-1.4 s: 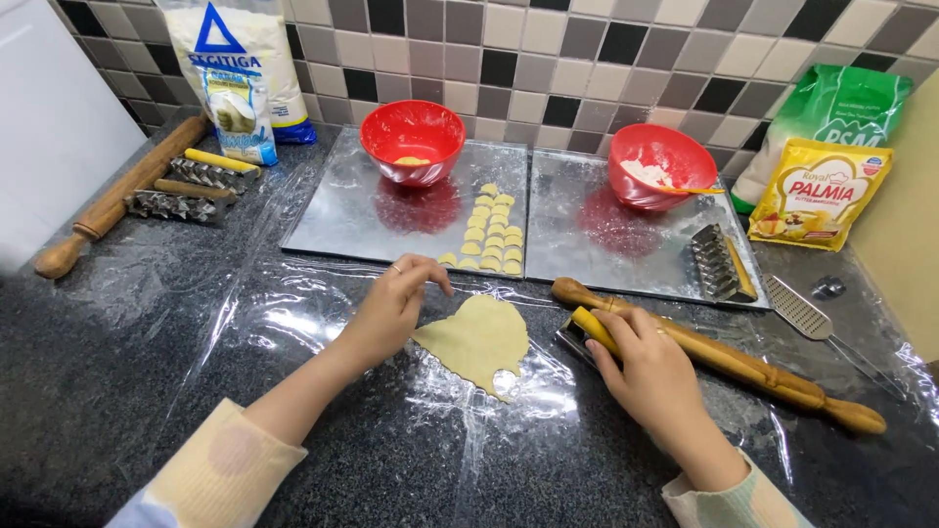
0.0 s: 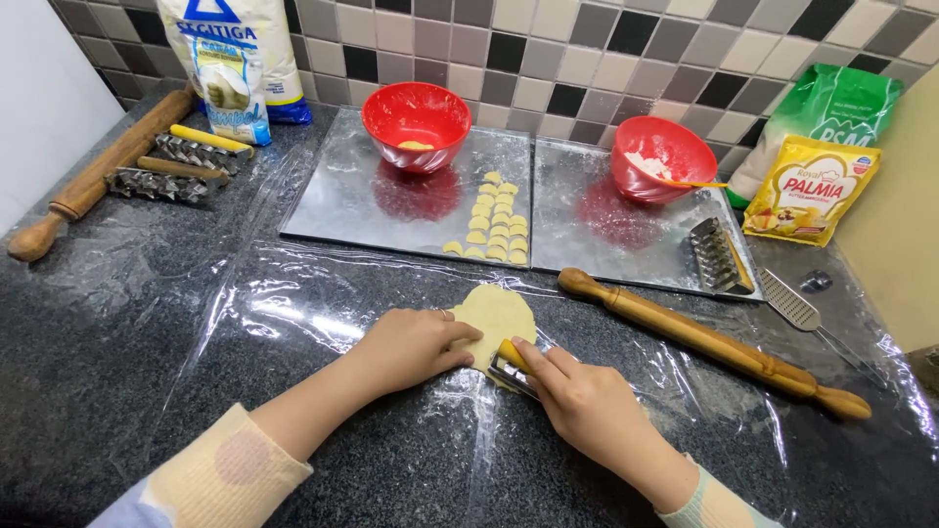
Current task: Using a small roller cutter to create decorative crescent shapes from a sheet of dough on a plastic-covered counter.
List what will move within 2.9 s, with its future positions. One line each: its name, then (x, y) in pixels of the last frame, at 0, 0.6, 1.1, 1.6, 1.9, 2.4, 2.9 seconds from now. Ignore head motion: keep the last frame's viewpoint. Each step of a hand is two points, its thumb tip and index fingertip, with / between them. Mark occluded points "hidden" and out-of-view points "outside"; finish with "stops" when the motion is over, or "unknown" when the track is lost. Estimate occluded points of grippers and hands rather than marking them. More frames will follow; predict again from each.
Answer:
yellow-handled metal crescent cutter: (518, 368) (603, 317) (618, 341) stops
small crescent dough piece: hidden (498, 366) (497, 368) (499, 370) (500, 373) (531, 361) (519, 358)
left hand: (471, 358)/(476, 337) (469, 356)/(476, 338) (469, 358)/(476, 338) (468, 359)/(476, 338) (469, 360)/(476, 338) (471, 362)/(477, 339) (491, 315)/(485, 311)
right hand: (532, 380)/(518, 341) (566, 329)/(566, 310) (513, 365)/(502, 356) (502, 367)/(505, 361) (502, 372)/(510, 369) (537, 364)/(538, 347) (522, 371)/(511, 352)

